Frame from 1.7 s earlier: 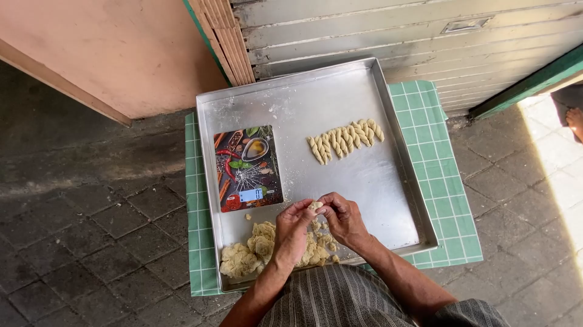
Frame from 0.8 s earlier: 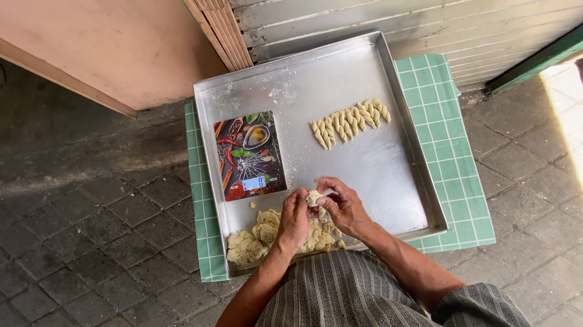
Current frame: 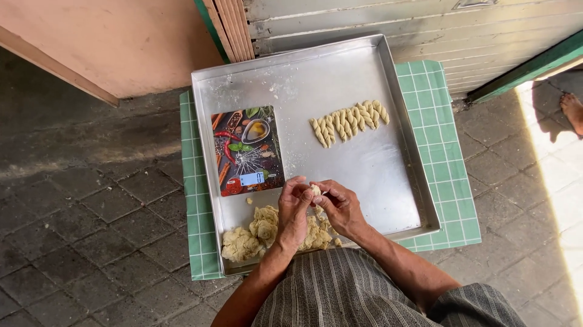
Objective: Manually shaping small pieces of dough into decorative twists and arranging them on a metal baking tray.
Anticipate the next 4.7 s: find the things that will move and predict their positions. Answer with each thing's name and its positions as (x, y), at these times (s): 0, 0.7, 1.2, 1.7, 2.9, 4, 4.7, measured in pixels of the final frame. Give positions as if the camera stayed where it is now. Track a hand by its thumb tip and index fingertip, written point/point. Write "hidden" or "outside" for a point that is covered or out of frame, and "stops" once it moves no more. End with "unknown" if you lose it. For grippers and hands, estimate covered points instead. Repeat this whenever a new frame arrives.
small piece of dough: (315, 191) (316, 186) (323, 188) (323, 190) (317, 190) (328, 194) (321, 196)
left hand: (311, 189)/(309, 182) (318, 193)/(312, 181) (321, 190)/(321, 184) (312, 181)/(318, 189) (310, 191)/(315, 189) (314, 194)/(320, 193) (305, 192)/(321, 200)
right hand: (311, 196)/(310, 188) (325, 190)/(317, 180) (321, 196)/(319, 191) (323, 191)/(332, 176) (319, 190)/(319, 191) (329, 195)/(331, 192) (325, 196)/(324, 186)

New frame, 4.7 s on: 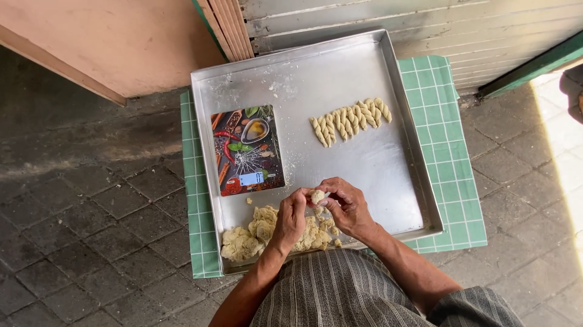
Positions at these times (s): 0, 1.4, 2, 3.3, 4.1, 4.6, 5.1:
left hand: (302, 193)/(319, 200) (320, 202)/(321, 198) (312, 188)/(310, 179) (307, 195)/(309, 195) (314, 201)/(320, 211) (315, 202)/(314, 207) (307, 195)/(317, 205)
right hand: (321, 197)/(320, 186) (325, 189)/(322, 190) (318, 195)/(316, 189) (309, 200)/(308, 201) (320, 198)/(319, 196) (314, 201)/(312, 191) (320, 189)/(318, 188)

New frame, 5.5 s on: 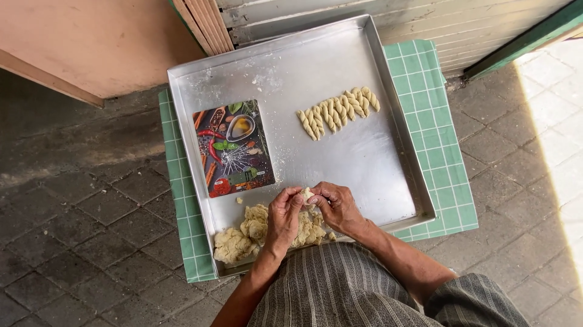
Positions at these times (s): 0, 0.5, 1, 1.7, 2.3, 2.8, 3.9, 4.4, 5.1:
left hand: (301, 196)/(306, 194) (285, 194)/(308, 206) (313, 200)/(312, 198) (300, 190)/(305, 193) (297, 191)/(305, 205) (307, 198)/(310, 204) (302, 198)/(298, 191) (295, 197)/(301, 195) (300, 188)/(311, 193)
right hand: (308, 197)/(310, 199) (310, 195)/(309, 192) (312, 196)/(307, 189) (314, 192)/(311, 192) (311, 192)/(308, 188) (316, 191)/(312, 196) (313, 189)/(306, 206) (302, 200)/(308, 210) (302, 203)/(304, 188)

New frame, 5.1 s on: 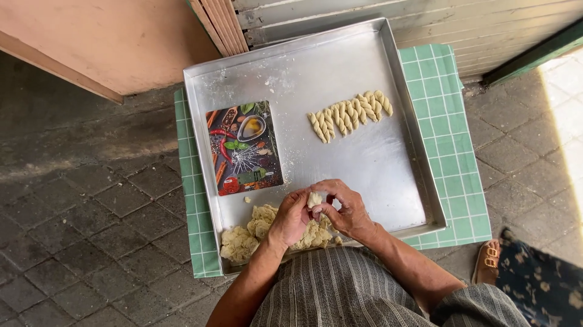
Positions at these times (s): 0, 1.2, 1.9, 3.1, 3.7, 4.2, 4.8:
left hand: (308, 189)/(319, 195) (308, 189)/(310, 186) (312, 194)/(313, 179) (310, 192)/(317, 197) (309, 196)/(316, 198) (310, 196)/(320, 200) (306, 193)/(316, 196)
right hand: (309, 204)/(312, 189) (312, 196)/(314, 187) (310, 196)/(312, 185) (321, 195)/(320, 192) (317, 202)/(314, 193) (322, 195)/(318, 190) (311, 205)/(314, 202)

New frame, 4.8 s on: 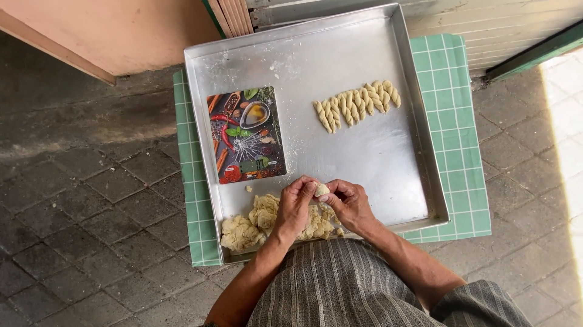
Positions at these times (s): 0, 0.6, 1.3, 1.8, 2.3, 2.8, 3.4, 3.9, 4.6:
left hand: (312, 184)/(321, 188) (310, 185)/(319, 195) (314, 189)/(318, 195) (312, 194)/(315, 200) (315, 195)/(319, 204) (322, 193)/(322, 180) (328, 191)/(333, 183) (322, 196)/(325, 184) (316, 193)/(321, 179)
right hand: (317, 196)/(319, 193) (318, 198)/(320, 175) (324, 195)/(325, 190) (322, 192)/(323, 194) (324, 187)/(322, 189) (328, 186)/(327, 175) (336, 187)/(329, 169) (332, 187)/(326, 205) (329, 186)/(322, 179)

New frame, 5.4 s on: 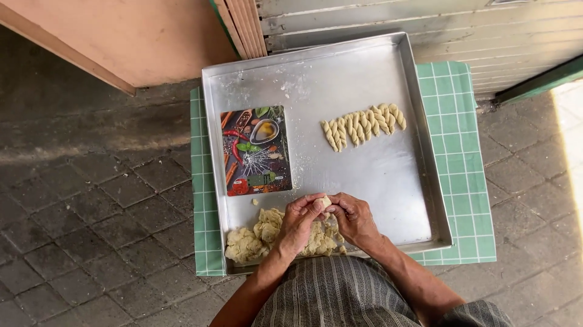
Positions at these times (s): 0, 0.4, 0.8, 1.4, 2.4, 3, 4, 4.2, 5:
small piece of dough: (324, 203) (323, 216) (321, 209) (323, 210) hidden hidden hidden hidden hidden
left hand: (321, 203)/(326, 195) (321, 206)/(321, 215) (315, 203)/(320, 210) (312, 200)/(319, 213) (287, 198)/(307, 156) (267, 216)/(295, 167) (265, 227)/(292, 168) (270, 251)/(277, 188) (261, 228)/(287, 174)
right hand: (326, 205)/(327, 206) (320, 217)/(321, 203) (323, 208)/(325, 203) (321, 214)/(323, 215) (299, 222)/(313, 163) outside/(310, 278) (319, 190)/(311, 183) (295, 279)/(292, 210) (300, 299)/(286, 213)

